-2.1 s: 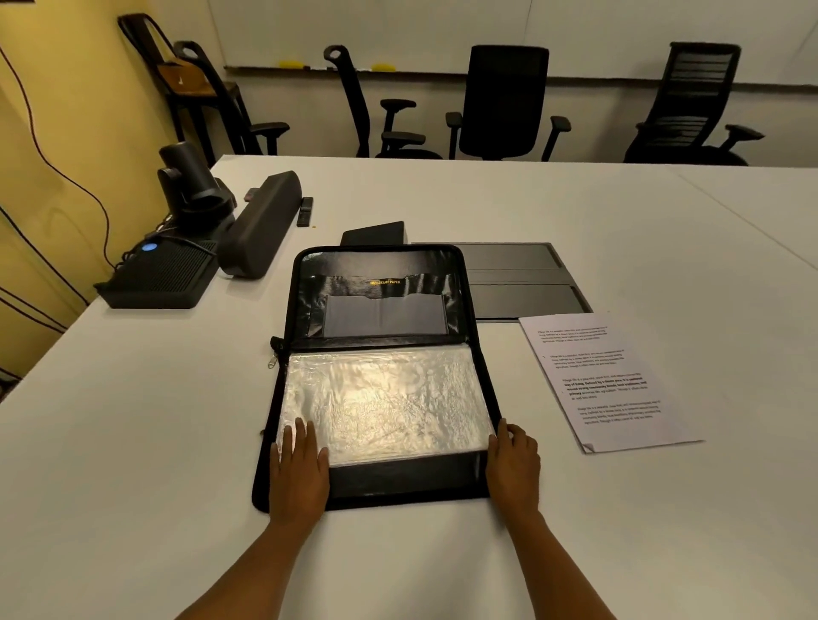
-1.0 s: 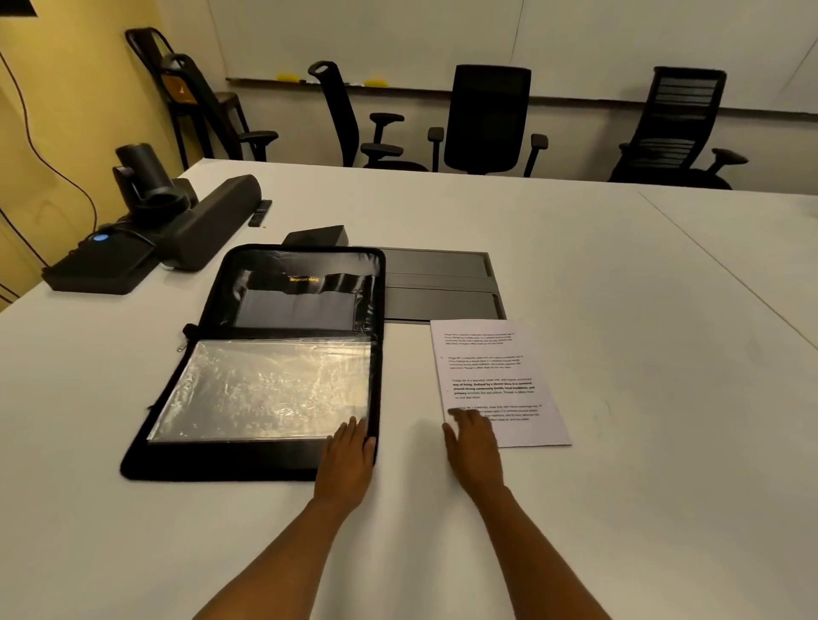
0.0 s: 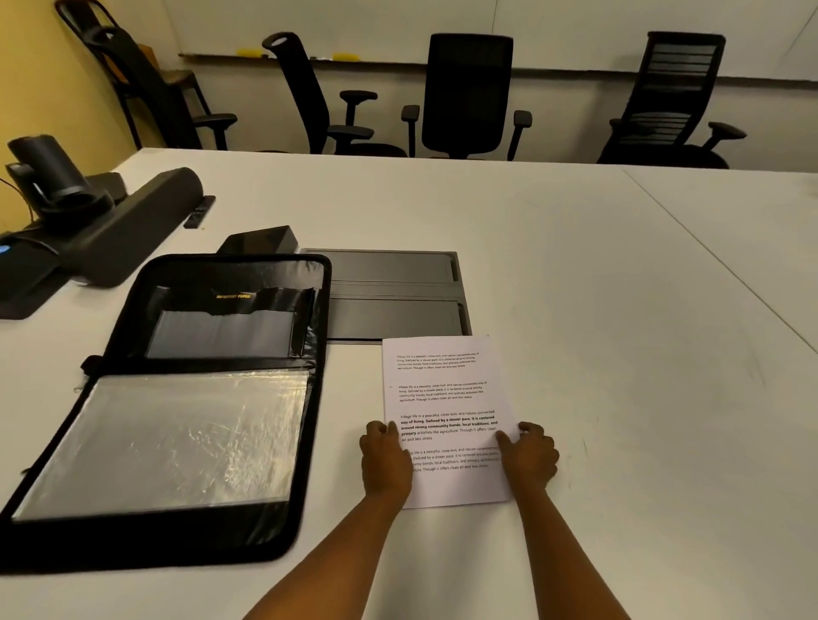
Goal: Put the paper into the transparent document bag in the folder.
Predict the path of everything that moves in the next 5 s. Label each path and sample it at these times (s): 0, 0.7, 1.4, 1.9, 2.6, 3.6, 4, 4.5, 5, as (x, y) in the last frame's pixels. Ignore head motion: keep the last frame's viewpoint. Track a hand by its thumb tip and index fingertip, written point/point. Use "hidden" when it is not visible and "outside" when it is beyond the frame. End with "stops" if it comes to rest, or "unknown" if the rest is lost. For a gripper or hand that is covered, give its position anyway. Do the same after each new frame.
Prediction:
printed white paper: (450, 418) (452, 414) (405, 398) (369, 417) (398, 385) (413, 374) (428, 367) (422, 367) (418, 368)
left hand: (400, 446)/(390, 419) (402, 444)/(388, 417) (360, 390)/(362, 382) (335, 372)/(342, 361) (294, 370)/(299, 367) (249, 354)/(271, 359) (295, 459)/(275, 453) (267, 468)/(270, 480) (254, 457)/(261, 451)
right hand: (500, 433)/(524, 428) (489, 426)/(499, 414) (479, 400)/(497, 369) (464, 402)/(461, 389) (490, 405)/(488, 389) (487, 418)/(488, 403) (484, 411)/(493, 399) (479, 409)/(491, 396) (477, 409)/(489, 397)

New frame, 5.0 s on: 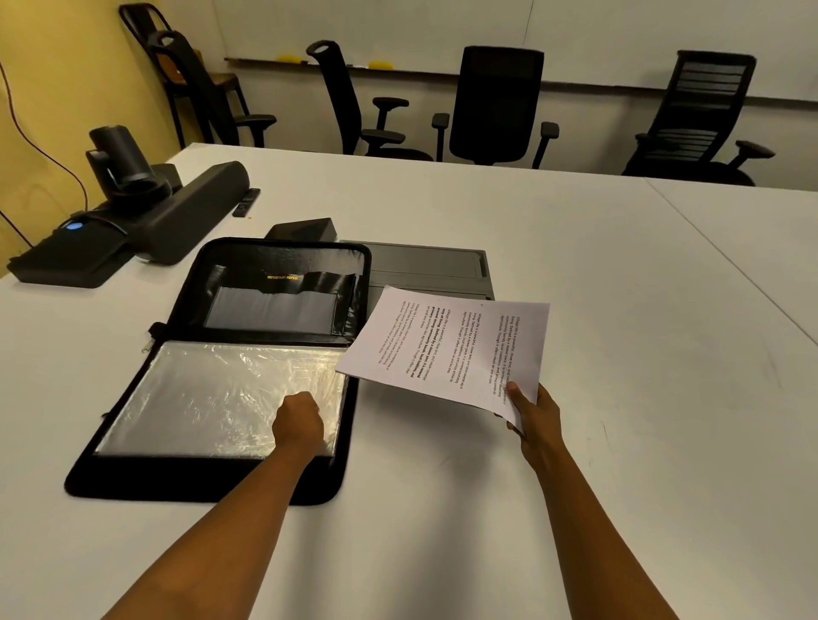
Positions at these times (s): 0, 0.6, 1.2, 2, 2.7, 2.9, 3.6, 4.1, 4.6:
printed white paper: (449, 352) (445, 355) (412, 374) (408, 407) (403, 402) (397, 403) (368, 410) (362, 407) (340, 402)
left hand: (304, 416)/(309, 412) (296, 407)/(306, 401) (321, 425)/(313, 395) (322, 405)/(323, 388) (346, 381)/(333, 345) (338, 398)/(331, 362) (320, 453)/(318, 405) (321, 405)/(315, 379) (325, 403)/(315, 373)
right hand: (508, 385)/(518, 377) (504, 388)/(513, 378) (472, 401)/(482, 387) (471, 432)/(473, 416) (465, 422)/(466, 410) (460, 415)/(470, 402) (449, 435)/(464, 409) (457, 417)/(462, 403) (430, 407)/(433, 394)

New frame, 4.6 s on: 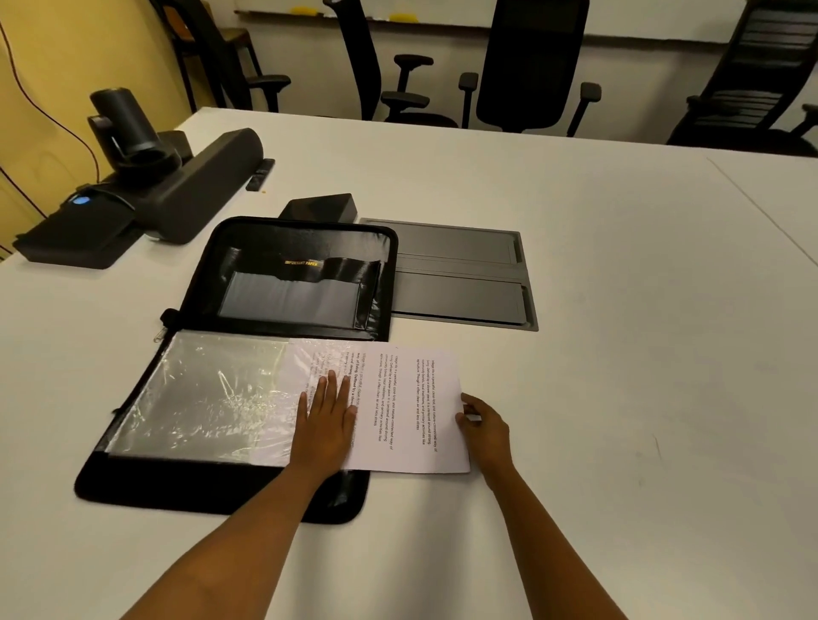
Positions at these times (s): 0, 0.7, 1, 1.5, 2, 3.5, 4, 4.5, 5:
printed white paper: (364, 404) (318, 417) (316, 409) (317, 396) (293, 396) (223, 389) (213, 390) (208, 411) (208, 411)
left hand: (349, 405)/(337, 371) (310, 443)/(300, 405) (316, 426)/(312, 396) (325, 389)/(319, 356) (319, 392)/(316, 358) (305, 399)/(290, 363) (302, 402)/(291, 365) (302, 406)/(291, 369) (287, 423)/(282, 387)
right hand: (463, 414)/(466, 397) (435, 463)/(443, 439) (432, 433)/(443, 416) (426, 386)/(437, 374) (405, 394)/(416, 382) (345, 387)/(350, 377) (341, 382)/(338, 371) (336, 385)/(341, 370) (337, 414)/(350, 414)

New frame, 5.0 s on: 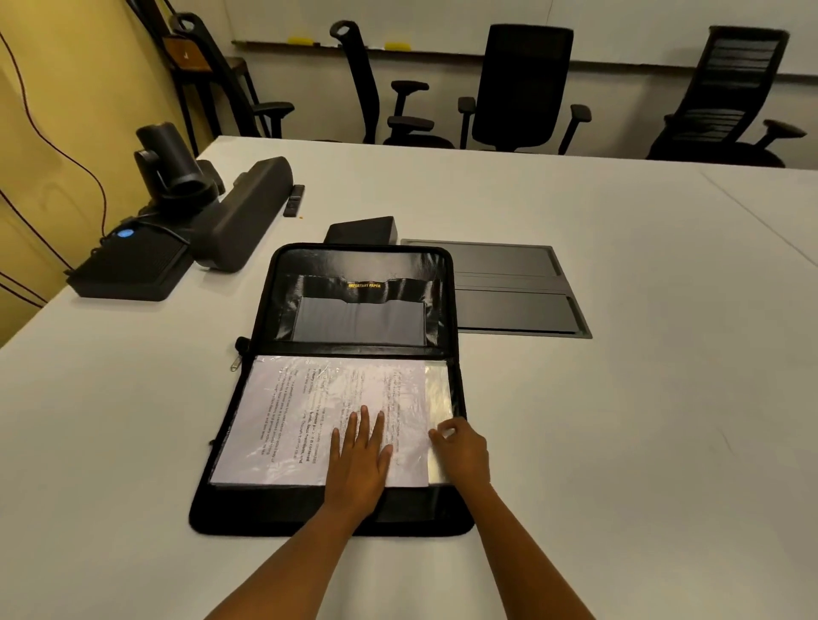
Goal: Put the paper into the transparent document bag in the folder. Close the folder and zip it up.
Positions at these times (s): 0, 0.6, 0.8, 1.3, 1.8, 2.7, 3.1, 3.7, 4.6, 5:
black zippered portfolio folder: (348, 375) (348, 375) (350, 374) (354, 384) (355, 403) (315, 428) (323, 405) (323, 402) (322, 401) (336, 400)
right hand: (432, 429)/(440, 429) (457, 495)/(455, 484) (464, 503)/(478, 485) (424, 516)/(445, 516) (430, 528)/(465, 489) (468, 448)/(492, 426) (464, 415)/(486, 395) (468, 452)/(488, 426) (469, 480)/(487, 452) (475, 505)/(492, 480)

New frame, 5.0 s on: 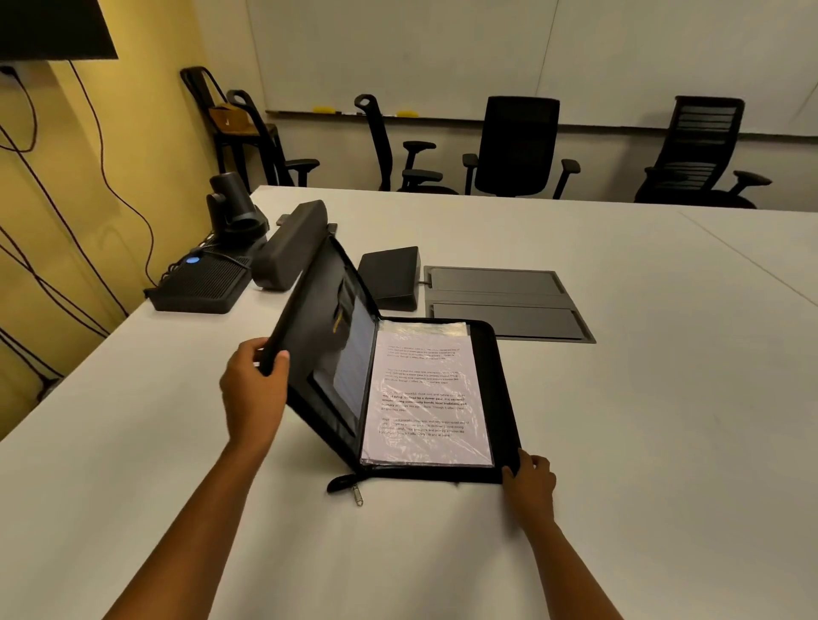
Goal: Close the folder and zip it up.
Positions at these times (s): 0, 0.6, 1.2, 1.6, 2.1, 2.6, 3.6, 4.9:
black zippered portfolio folder: (383, 386) (430, 383) (446, 388) stops
left hand: (282, 350)/(268, 341) (397, 426)/(389, 418) (399, 465)/(380, 427) (397, 466)/(379, 428) (398, 469)/(380, 431) (365, 480)/(363, 450) (355, 492)/(359, 482) (340, 481)/(344, 482)
right hand: (507, 467)/(520, 450) (485, 404)/(480, 404) (507, 428)/(520, 412) (506, 447)/(513, 437) (502, 459)/(508, 430) (465, 475)/(485, 445) (365, 493)/(369, 491) (528, 476)/(534, 485)

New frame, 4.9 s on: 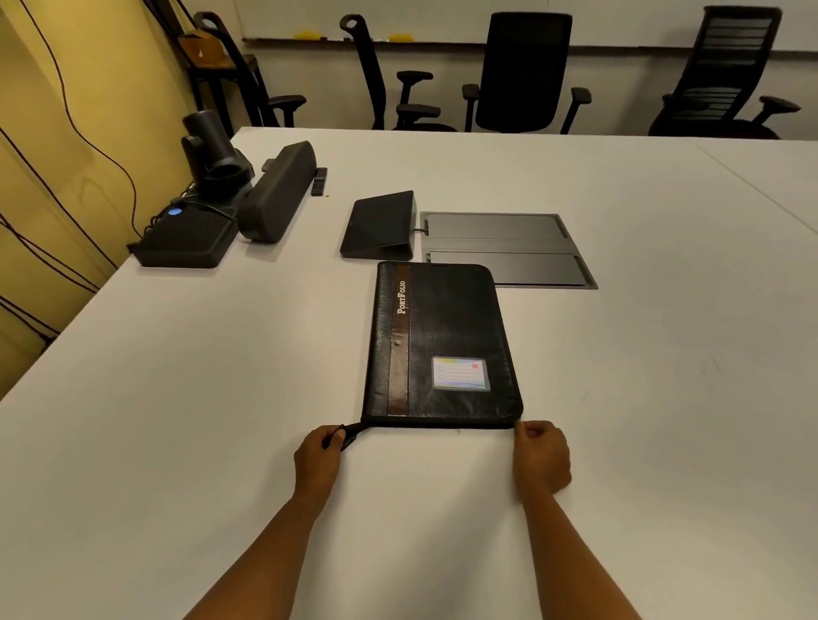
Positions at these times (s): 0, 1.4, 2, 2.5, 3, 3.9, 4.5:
left hand: (338, 431)/(342, 431) (482, 423)/(497, 390) (504, 398)/(496, 369) (499, 401)/(494, 376) (497, 395)/(492, 371) (513, 358)/(481, 327) (515, 368)/(485, 346)
right hand: (524, 422)/(529, 430) (527, 380)/(531, 381) (526, 380)/(530, 386) (526, 375)/(528, 378) (533, 372)/(533, 376) (517, 360)/(517, 363) (515, 317)/(515, 319)

